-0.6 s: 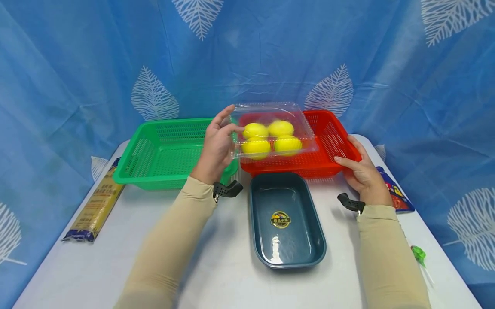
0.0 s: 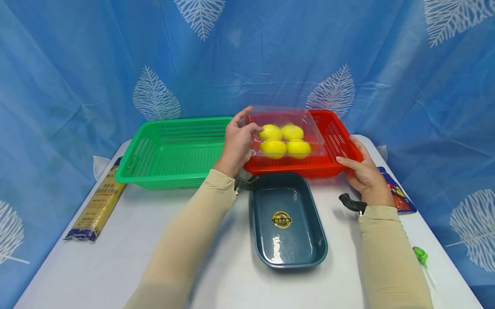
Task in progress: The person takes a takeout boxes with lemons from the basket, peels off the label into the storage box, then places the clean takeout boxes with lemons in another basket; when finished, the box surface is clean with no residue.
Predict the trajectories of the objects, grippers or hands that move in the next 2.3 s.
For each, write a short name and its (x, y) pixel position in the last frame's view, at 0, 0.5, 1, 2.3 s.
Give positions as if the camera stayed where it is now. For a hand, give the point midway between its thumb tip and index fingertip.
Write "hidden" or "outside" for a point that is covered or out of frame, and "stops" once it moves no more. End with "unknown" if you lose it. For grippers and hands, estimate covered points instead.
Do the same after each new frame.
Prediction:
clear plastic takeout box with lemons: (285, 134) (287, 141) (291, 145) (294, 147)
left hand: (258, 115) (265, 122) (270, 127) (268, 128)

